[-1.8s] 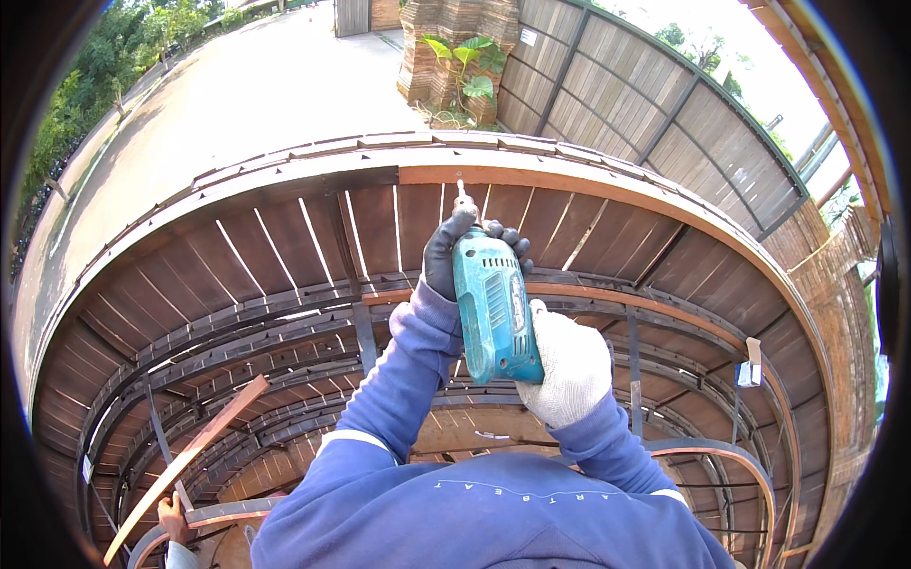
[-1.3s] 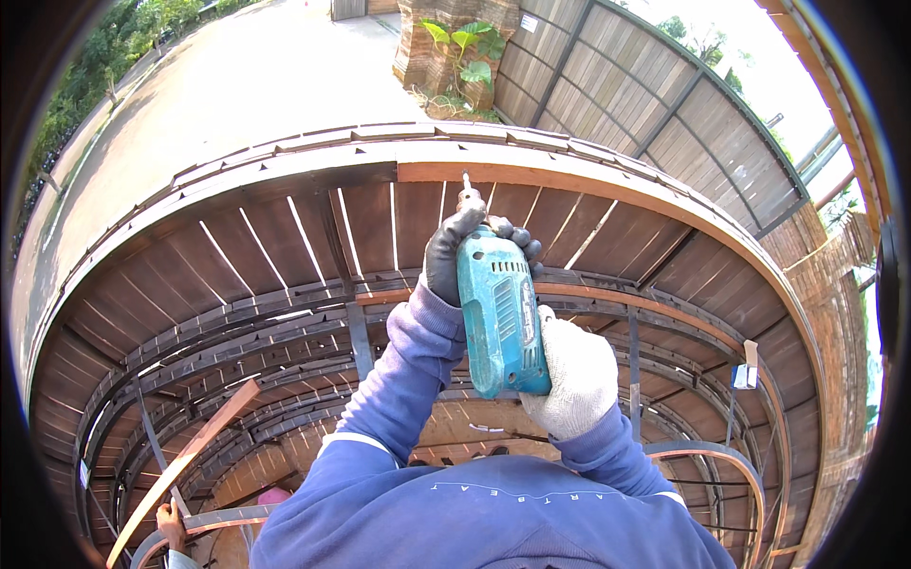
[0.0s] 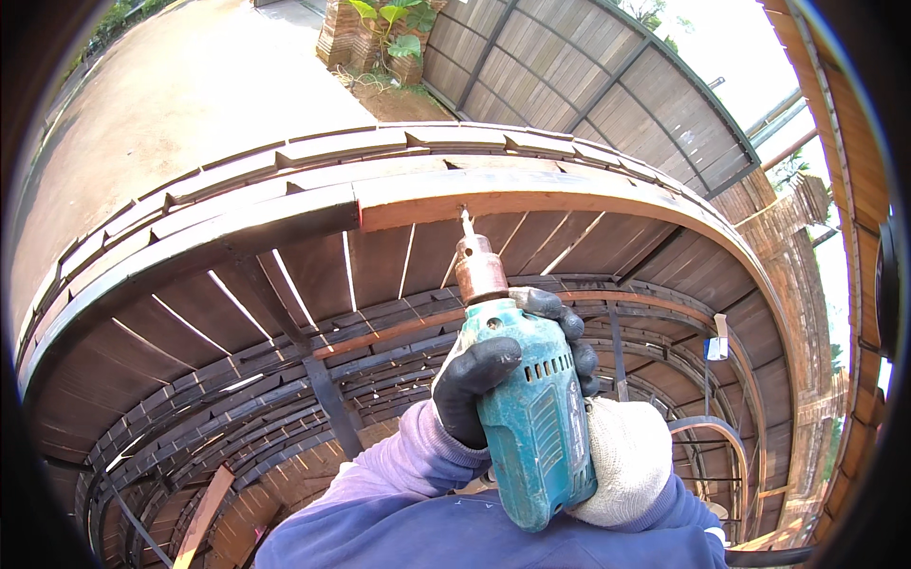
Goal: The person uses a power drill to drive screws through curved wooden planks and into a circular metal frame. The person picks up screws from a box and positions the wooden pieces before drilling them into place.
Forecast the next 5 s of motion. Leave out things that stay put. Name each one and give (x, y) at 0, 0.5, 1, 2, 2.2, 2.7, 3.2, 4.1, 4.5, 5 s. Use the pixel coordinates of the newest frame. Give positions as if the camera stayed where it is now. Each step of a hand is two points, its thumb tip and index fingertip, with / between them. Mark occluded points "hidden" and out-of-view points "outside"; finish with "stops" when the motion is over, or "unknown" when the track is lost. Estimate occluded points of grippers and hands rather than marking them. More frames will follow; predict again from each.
teal power drill: (524, 398) (556, 478) (519, 497) (514, 495) (516, 497) (521, 503) (523, 507) (518, 499) (516, 500) (524, 508)
left hand: (497, 352)/(551, 299) (516, 420)/(565, 407) (479, 481)/(493, 473) (477, 483)/(492, 469) (478, 485)/(493, 471) (479, 494)/(494, 480) (478, 497)/(493, 479) (480, 487)/(495, 469) (477, 488)/(492, 471) (480, 495)/(497, 480)
right hand: (551, 482)/(565, 419) (581, 508)/(591, 461) (608, 452)/(594, 422) (535, 172)/(545, 122) (543, 177)/(553, 128) (556, 192)/(565, 142) (557, 187)/(567, 138) stops

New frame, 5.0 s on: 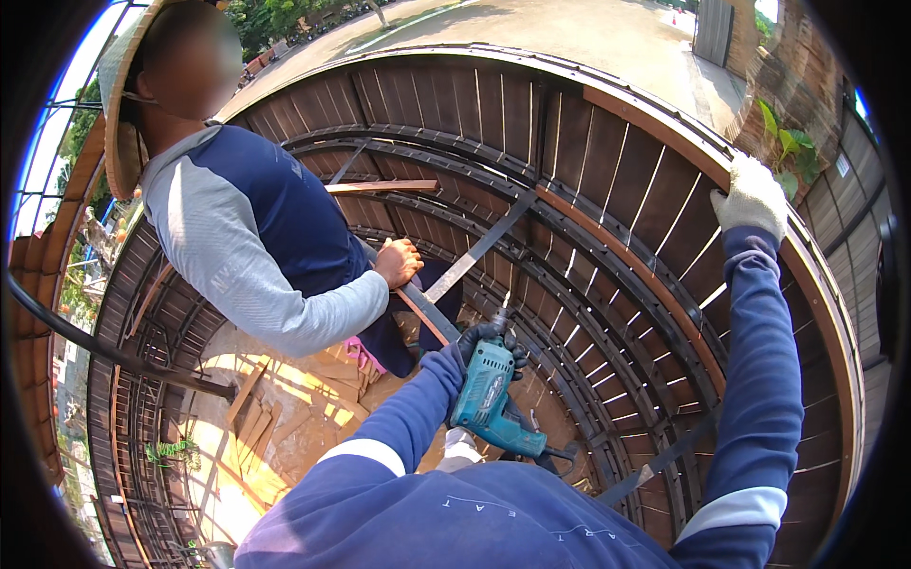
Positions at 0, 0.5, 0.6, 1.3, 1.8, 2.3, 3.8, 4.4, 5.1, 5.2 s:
teal power drill: (485, 388) (486, 385) (485, 383) (480, 378) (486, 369) (495, 333) (515, 390) (498, 431) stops
left hand: (493, 328)/(512, 341) (491, 324)/(510, 338) (493, 322)/(512, 336) (490, 318)/(509, 335) (498, 310)/(513, 326) (427, 272)/(429, 266) (540, 341)/(538, 339) (523, 384)/(520, 380) stops
right hand: (725, 194)/(742, 152) (723, 190)/(742, 154) (720, 195)/(742, 155) (817, 253)/(828, 254) (763, 325)/(786, 309) (592, 555)/(613, 558) (575, 558)/(609, 549) (585, 553)/(611, 536) stops

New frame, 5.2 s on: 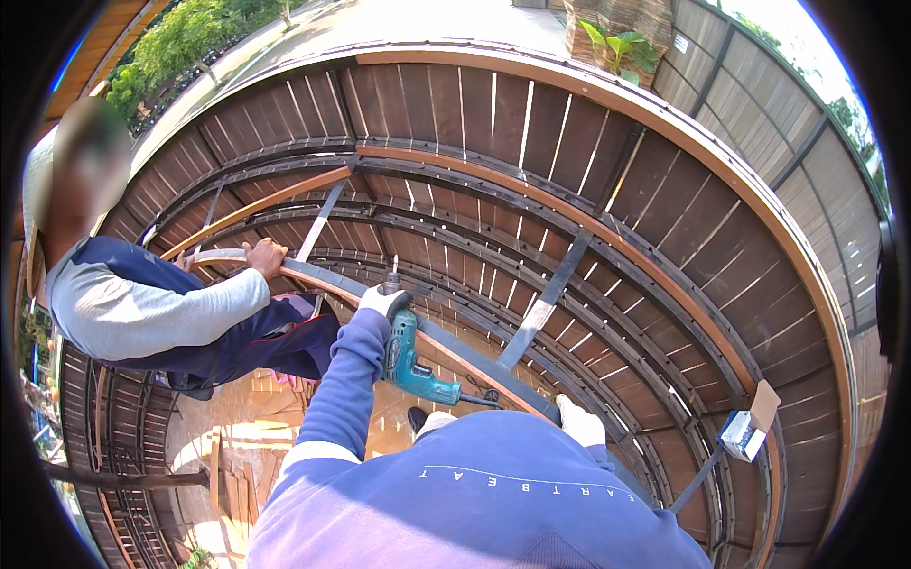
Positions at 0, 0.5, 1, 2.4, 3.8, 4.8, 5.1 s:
teal power drill: (403, 354) (414, 354) (420, 355) (367, 339) (400, 440) (307, 458) (287, 454)
open cardboard box of screws: (744, 432) (744, 432) (744, 432) (751, 420) (739, 396) (367, 286) (314, 276)
left hand: (406, 295)/(403, 295) (419, 291)/(412, 297) (418, 288)/(408, 296) (377, 279)/(374, 281) (394, 415)/(386, 413) (308, 451)/(308, 447) (291, 446)/(289, 444)
right hand: (553, 420)/(562, 399) (552, 421)/(564, 396) (552, 404)/(554, 389) (725, 421)/(746, 412) (720, 418)/(729, 418) (377, 330)/(376, 324) (320, 312)/(321, 306)

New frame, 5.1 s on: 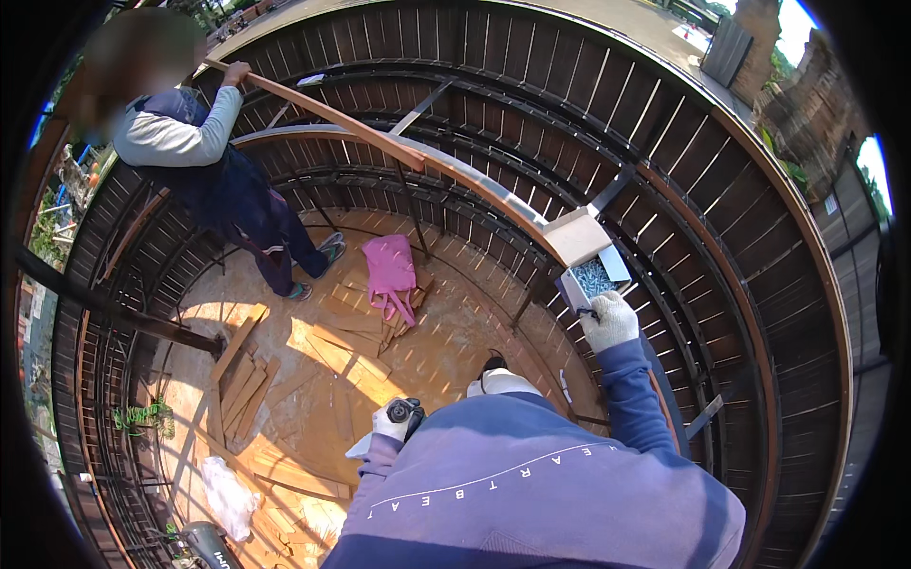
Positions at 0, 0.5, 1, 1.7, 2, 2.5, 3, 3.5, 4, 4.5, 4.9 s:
teal power drill: (407, 415) (422, 329) (450, 263) (510, 243) (512, 239) (513, 235) (510, 244) (521, 250) (523, 252) (530, 240) (551, 215)
open cardboard box of screws: (591, 272) (573, 235) (651, 294) (716, 436) (701, 457) (701, 435) stops
left hand: (418, 410)/(414, 405) (433, 333)/(430, 328) (462, 268)/(462, 264) (526, 243)/(516, 242) (525, 244)/(521, 242) (525, 240)/(518, 237) (524, 248)/(516, 245) (534, 253)/(529, 251) (535, 258)/(528, 254) (546, 242)/(539, 241) (565, 226)/(566, 222)
right hand: (587, 314)/(593, 310) (555, 270)/(563, 271) (614, 316)/(623, 316) (681, 447)/(687, 450) (664, 469)/(671, 473) (670, 454)/(677, 457) (678, 456)/(686, 456) (686, 468)/(686, 469) (730, 442)/(739, 430) (592, 249)/(593, 233) (580, 187)/(576, 169)

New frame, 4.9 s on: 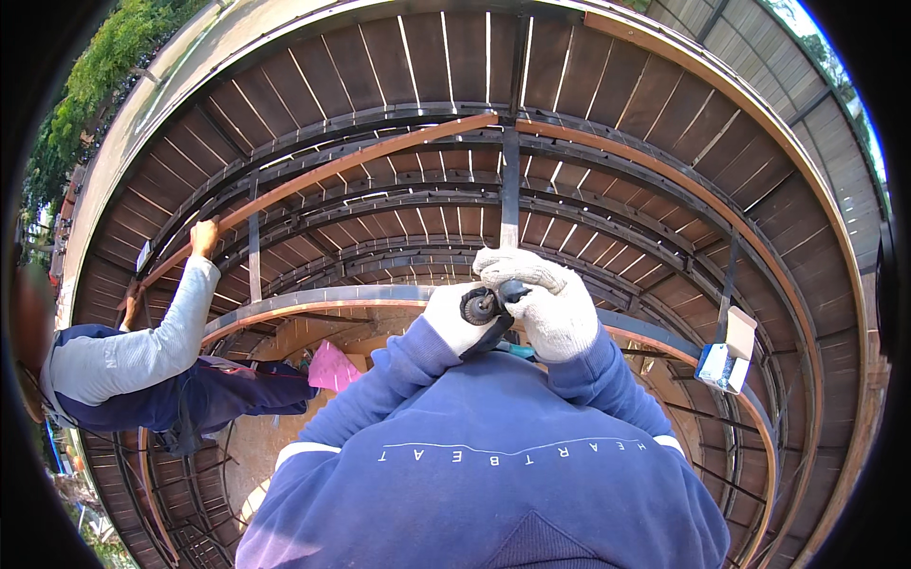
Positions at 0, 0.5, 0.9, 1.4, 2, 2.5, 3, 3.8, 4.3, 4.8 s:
teal power drill: (485, 316) (469, 311) (454, 311) (445, 304) (429, 302) (457, 282) (447, 237) (460, 224) (461, 222) (461, 216)
left hand: (509, 322)/(504, 307) (491, 321)/(494, 304) (475, 318)/(479, 303) (460, 317)/(465, 301) (444, 259)/(443, 262) (468, 214)/(469, 218) (445, 180)/(460, 183) (462, 180)/(470, 191) (462, 175)/(469, 187) (465, 169)/(470, 180)
right hand: (513, 310)/(489, 279) (490, 316)/(462, 280) (470, 311)/(445, 284) (440, 297)/(429, 277) (463, 353)/(476, 297) (484, 334)/(488, 278) (460, 281)/(472, 230) (474, 267)/(483, 218) (474, 267)/(484, 217) (482, 252)/(485, 212)

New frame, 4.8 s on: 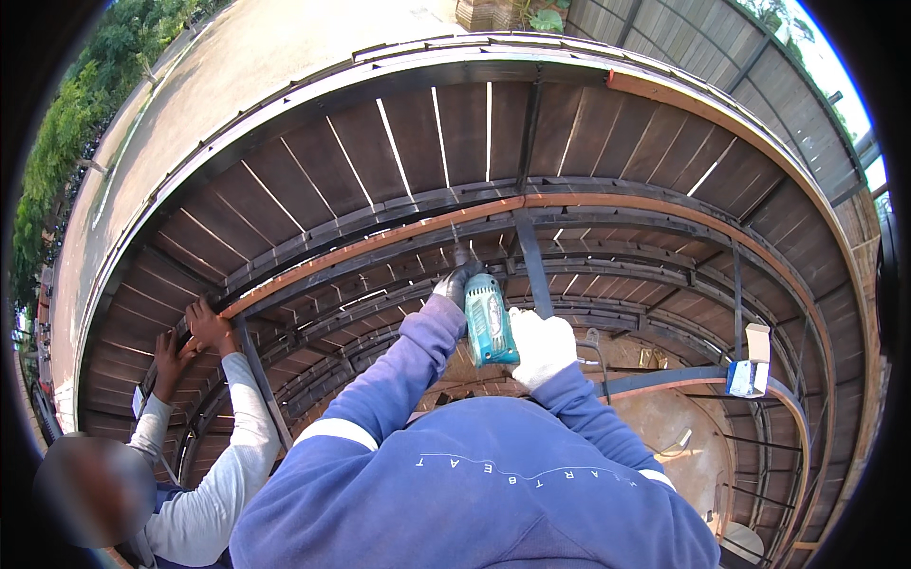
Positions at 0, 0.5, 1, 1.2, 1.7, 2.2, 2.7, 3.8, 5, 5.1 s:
teal power drill: (487, 319) (486, 324) (484, 318) (483, 318) (483, 316) (481, 312) (482, 311) (483, 308) (480, 412) (490, 417)
left hand: (475, 262)/(482, 271) (477, 295)/(488, 291) (475, 288)/(485, 282) (478, 287)/(486, 280) (477, 285)/(484, 282) (475, 281)/(482, 276) (475, 281)/(483, 274) (474, 278)/(486, 271) (451, 375)/(476, 354) (464, 381)/(484, 365)
right hand: (520, 354)/(516, 313) (517, 358)/(515, 315) (513, 363)/(512, 315) (509, 359)/(512, 313) (510, 355)/(514, 334) (508, 349)/(510, 321) (509, 347)/(513, 328) (510, 345)/(512, 318) (689, 383)/(691, 369) (743, 377)/(745, 368)

